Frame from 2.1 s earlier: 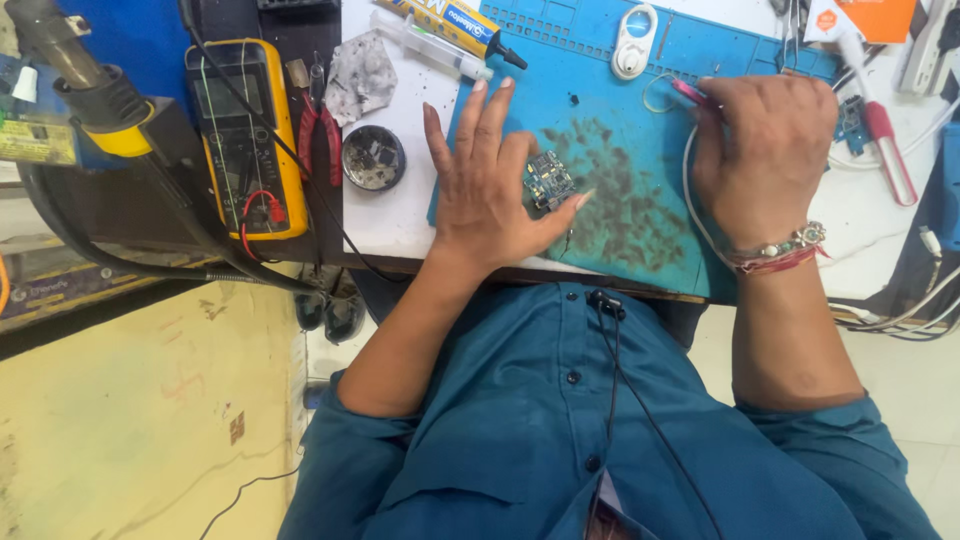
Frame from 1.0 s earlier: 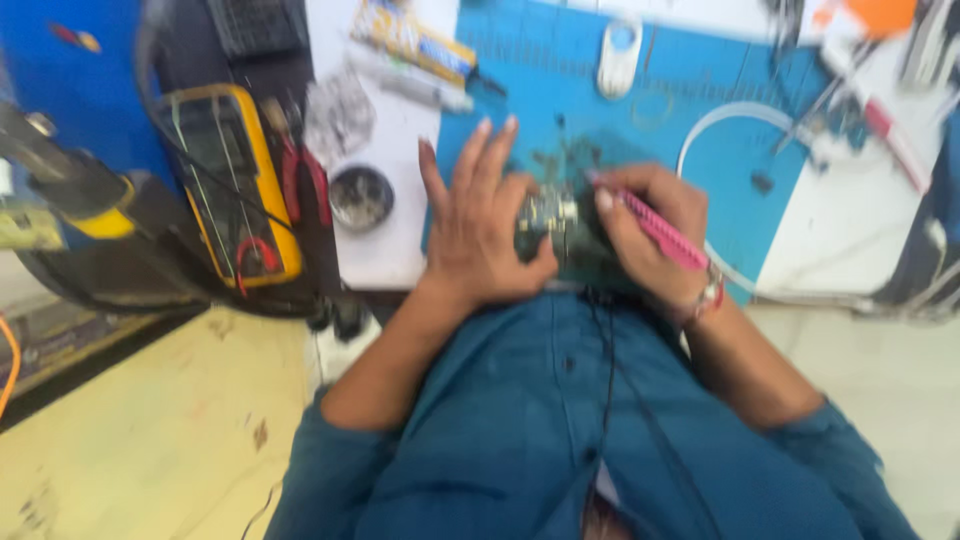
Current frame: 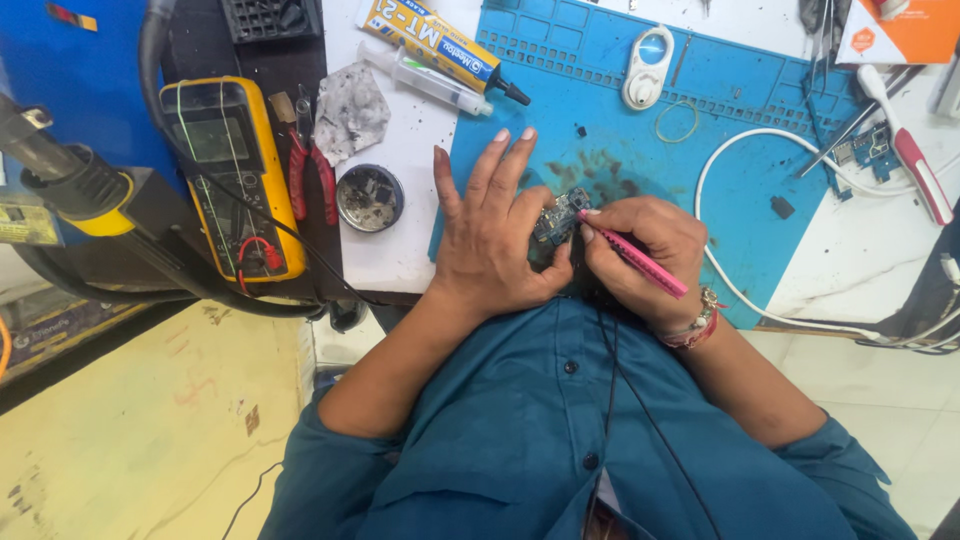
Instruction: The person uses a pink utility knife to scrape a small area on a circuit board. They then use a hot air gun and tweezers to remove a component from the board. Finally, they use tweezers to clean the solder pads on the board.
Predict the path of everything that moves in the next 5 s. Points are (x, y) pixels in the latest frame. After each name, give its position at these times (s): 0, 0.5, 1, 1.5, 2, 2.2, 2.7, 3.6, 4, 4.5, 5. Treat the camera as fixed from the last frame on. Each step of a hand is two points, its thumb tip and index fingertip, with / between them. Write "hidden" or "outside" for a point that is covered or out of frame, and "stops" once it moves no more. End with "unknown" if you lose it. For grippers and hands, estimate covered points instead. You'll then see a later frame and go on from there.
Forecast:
pink utility knife: (633, 253) (633, 255) (633, 256) (633, 257) (634, 257) (633, 256) (649, 253) (670, 237) (651, 249) (638, 253) (631, 251)
small circuit board: (561, 216) (561, 217) (563, 218) (563, 219) (562, 219) (562, 219) (559, 220) (568, 209) (568, 199) (568, 193) (571, 191)
right hand: (591, 231)/(592, 217) (592, 232)/(594, 219) (591, 233)/(594, 220) (591, 233)/(594, 221) (593, 232)/(593, 218) (593, 234)/(593, 221) (605, 223)/(610, 212) (633, 208)/(644, 191) (609, 224)/(620, 209) (599, 225)/(605, 217) (590, 227)/(598, 216)

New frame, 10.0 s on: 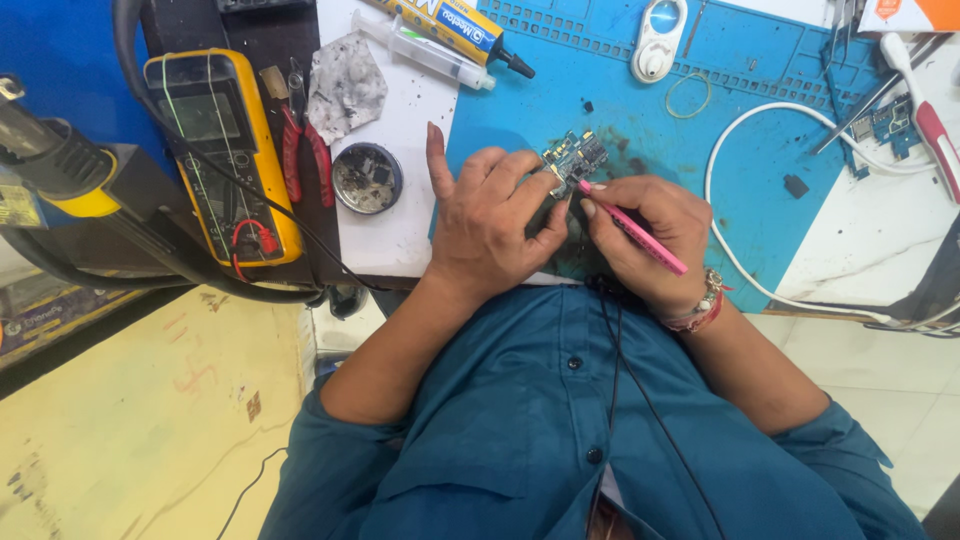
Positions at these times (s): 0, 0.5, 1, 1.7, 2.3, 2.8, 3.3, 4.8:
pink utility knife: (631, 226) (636, 225) (664, 222) (668, 239) (664, 224) (653, 225) stops
right hand: (589, 205)/(598, 194) (593, 201)/(602, 187) (638, 194)/(645, 177) (636, 195)/(642, 182) (604, 193)/(603, 180) (594, 193)/(595, 182) stops

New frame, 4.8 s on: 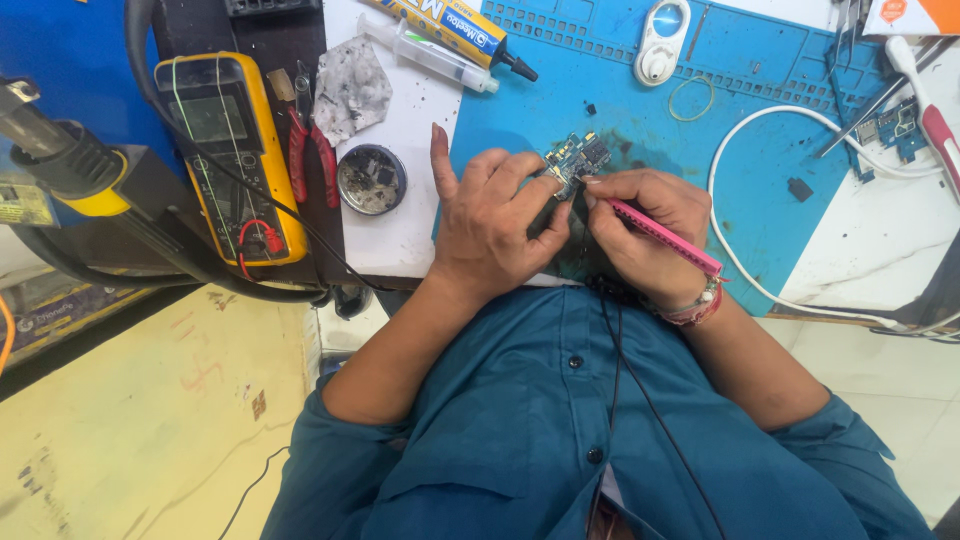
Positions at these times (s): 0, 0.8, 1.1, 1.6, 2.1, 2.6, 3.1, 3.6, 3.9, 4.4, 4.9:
pink utility knife: (653, 228) (655, 227) (654, 228) (654, 225) (663, 226) (692, 221) (693, 219) (664, 216) (656, 208) (648, 209) (648, 209)
left hand: (566, 207)/(554, 185) (566, 206)/(554, 181) (566, 206)/(554, 181) (566, 207)/(554, 182) (565, 206)/(553, 184) (549, 208)/(557, 142) (565, 199)/(553, 139) (564, 200)/(550, 166) stops
right hand: (596, 196)/(597, 185) (598, 193)/(599, 185) (596, 196)/(597, 188) (596, 193)/(598, 186) (602, 193)/(603, 182) (628, 175)/(629, 169) (628, 174)/(629, 167) (602, 179)/(605, 167) (594, 172)/(596, 159) (588, 176)/(591, 164) (586, 176)/(591, 165)

